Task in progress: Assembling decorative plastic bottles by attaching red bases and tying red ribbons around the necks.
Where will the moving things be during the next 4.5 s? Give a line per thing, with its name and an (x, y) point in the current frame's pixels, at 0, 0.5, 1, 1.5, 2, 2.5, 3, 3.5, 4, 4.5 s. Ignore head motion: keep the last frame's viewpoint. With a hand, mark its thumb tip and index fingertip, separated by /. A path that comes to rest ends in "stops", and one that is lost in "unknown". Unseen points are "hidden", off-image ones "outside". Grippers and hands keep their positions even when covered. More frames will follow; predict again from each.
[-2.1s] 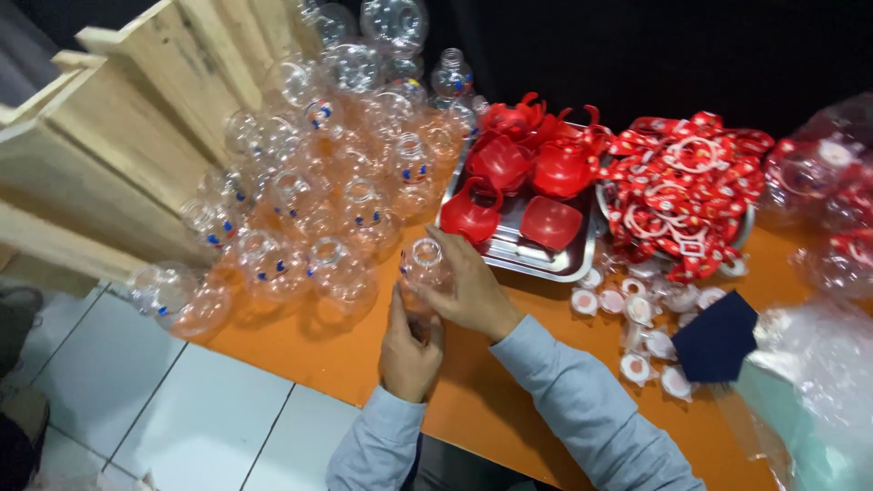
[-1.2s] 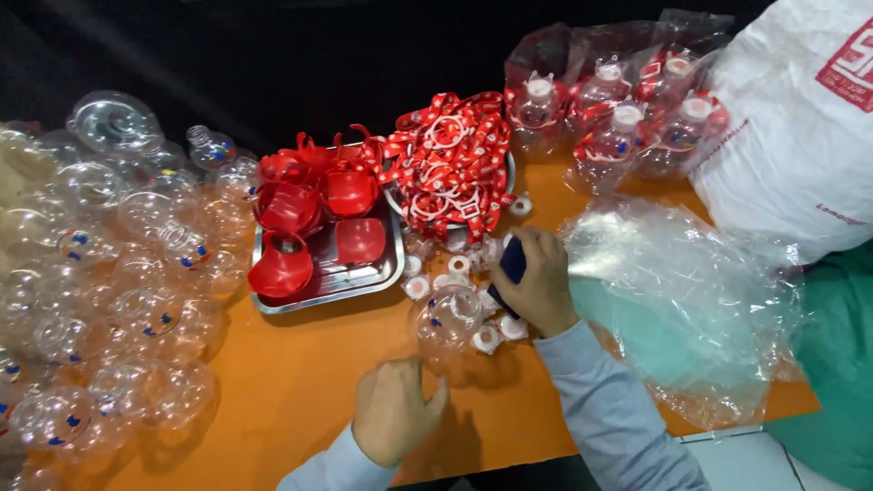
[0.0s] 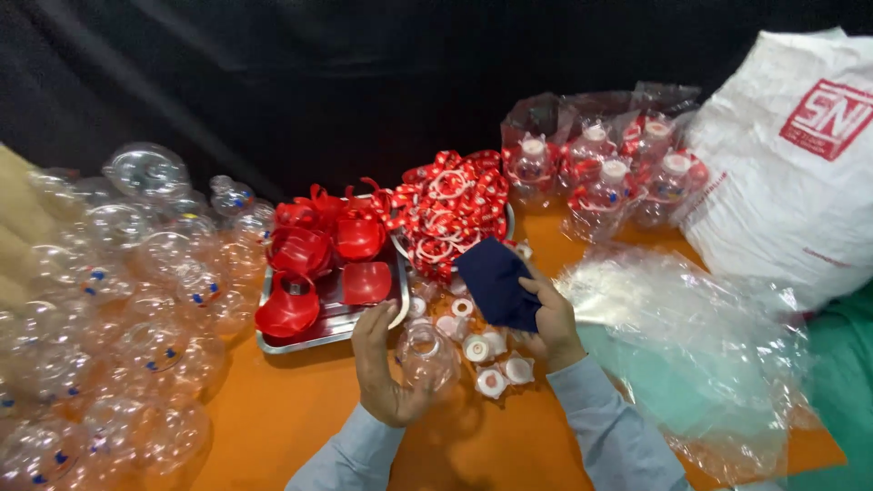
navy blue cloth: (498, 284) (467, 298) (463, 268) (501, 270) (503, 266) (497, 280) (427, 328) (430, 326) (423, 322) (425, 316)
left hand: (429, 370)/(393, 309) (454, 280)/(450, 278) (460, 260)/(457, 261) (510, 314)/(501, 259) (467, 270)/(478, 254) (461, 290)/(450, 258) (434, 362)/(410, 315) (412, 349)/(405, 315) (399, 346)/(405, 317) (394, 342)/(399, 313)
right hand: (523, 278)/(515, 251) (486, 269)/(465, 253) (492, 294)/(518, 252) (520, 285)/(505, 319) (530, 287)/(521, 252) (515, 275)/(497, 289) (441, 353)/(435, 312) (437, 344)/(428, 310) (418, 357)/(419, 308) (403, 369)/(407, 326)

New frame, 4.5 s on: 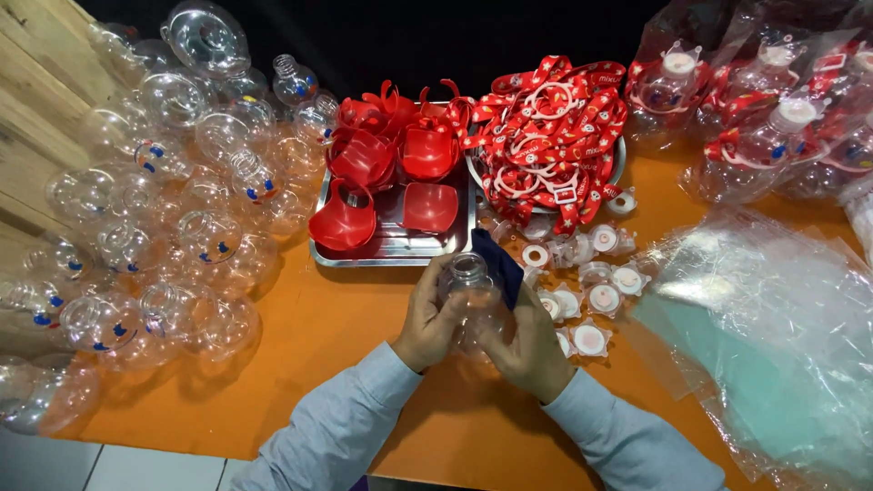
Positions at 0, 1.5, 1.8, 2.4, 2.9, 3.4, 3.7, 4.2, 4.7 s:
clear plastic bottle: (472, 307) (461, 317) (495, 278) (495, 288) (488, 297) (484, 313) (476, 298) (471, 282) (468, 283)
navy blue cloth: (499, 267) (495, 288) (538, 271) (549, 285) (542, 270) (501, 285) (489, 302) (496, 297) (505, 291)
left hand: (463, 296)/(471, 259) (424, 269)/(471, 253) (456, 313)/(459, 251) (450, 289)/(462, 273) (491, 333)/(476, 260) (495, 330)/(483, 256) (466, 319)/(461, 250) (470, 306)/(454, 248) (448, 304)/(459, 262)
right hand: (467, 325)/(478, 276) (453, 380)/(486, 291) (494, 329)/(554, 269) (519, 306)/(532, 258) (528, 292)/(517, 268) (496, 314)/(485, 267) (475, 343)/(471, 288) (499, 316)/(482, 283) (484, 337)/(502, 284)

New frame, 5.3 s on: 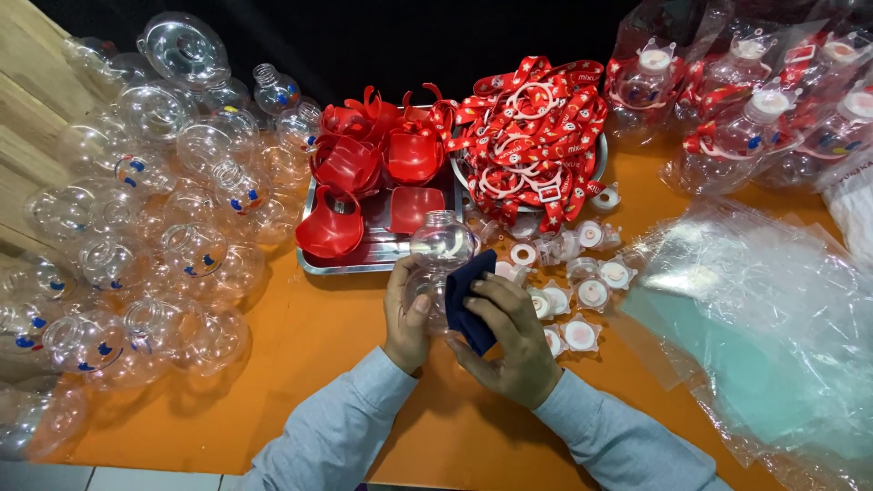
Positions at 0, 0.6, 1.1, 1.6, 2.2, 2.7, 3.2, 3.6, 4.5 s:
clear plastic bottle: (439, 270) (448, 295) (457, 276) (454, 297) (461, 279) (458, 281) (460, 273) (464, 281) (459, 274)
navy blue cloth: (471, 300) (487, 302) (470, 305) (493, 304) (496, 288) (483, 301) (495, 298) (499, 291) (488, 297)
left hand: (426, 297)/(429, 260) (410, 306)/(445, 275) (432, 296)/(447, 266) (404, 287)/(447, 282) (485, 330)/(454, 258) (469, 337)/(452, 260) (453, 317)/(441, 257) (417, 289)/(440, 260) (456, 306)/(454, 268)
right hand: (449, 339)/(469, 302) (443, 359)/(482, 292) (438, 334)/(461, 298) (447, 346)/(483, 290) (461, 325)/(492, 279) (456, 331)/(483, 286) (467, 318)/(493, 283) (462, 330)/(492, 288) (464, 318)/(479, 296)

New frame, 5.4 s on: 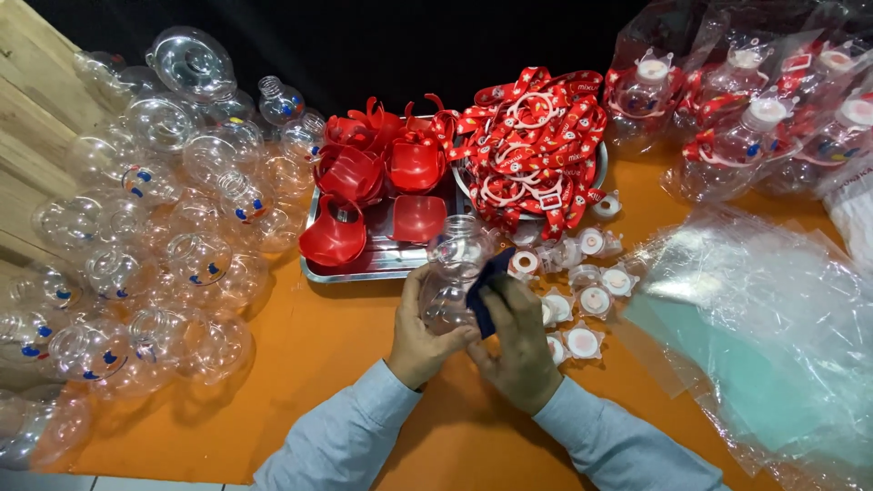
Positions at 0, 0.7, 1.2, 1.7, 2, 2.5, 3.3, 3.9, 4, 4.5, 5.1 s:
clear plastic bottle: (454, 278) (458, 277) (464, 285) (451, 283) (422, 264) (423, 260) (468, 284) (471, 290) (472, 289) (465, 297) (456, 283)
navy blue cloth: (487, 289) (487, 304) (500, 287) (481, 304) (464, 303) (461, 297) (496, 299) (506, 299) (508, 297) (503, 299) (490, 296)
left hand: (474, 329)/(443, 269) (474, 327)/(455, 269) (487, 344)/(454, 279) (491, 335)/(435, 277) (454, 299)/(397, 265) (463, 301)/(406, 260) (486, 349)/(458, 267) (453, 337)/(447, 257) (438, 321)/(448, 261) (431, 311)/(463, 276) (435, 309)/(445, 265)
right hand: (466, 330)/(485, 291) (470, 337)/(478, 309) (468, 336)/(496, 278) (453, 375)/(471, 298) (443, 372)/(456, 308) (442, 370)/(451, 308) (467, 358)/(490, 287) (459, 354)/(502, 287) (459, 353)/(502, 285) (448, 369)/(499, 291) (451, 343)/(488, 287)

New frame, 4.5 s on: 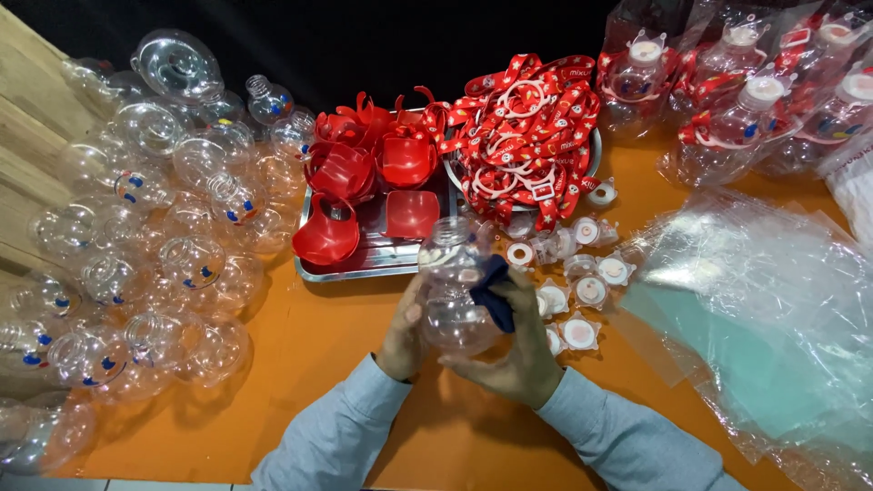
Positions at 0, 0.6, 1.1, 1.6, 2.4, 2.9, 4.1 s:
clear plastic bottle: (456, 291) (446, 276) (436, 279) (440, 284) (445, 284) (447, 275) (437, 279)
navy blue cloth: (494, 292) (481, 289) (466, 296) (478, 281) (486, 285) (472, 303) (465, 309)
left hand: (421, 307)/(454, 269) (426, 304)/(436, 259) (408, 299)/(425, 261) (396, 292)/(435, 257) (415, 308)/(440, 266) (427, 306)/(434, 261) (415, 301)/(435, 260)
right hand: (441, 363)/(489, 283) (444, 337)/(479, 280) (441, 352)/(463, 291) (445, 351)/(480, 277) (446, 351)/(481, 281) (444, 354)/(458, 306) (444, 356)/(460, 298)

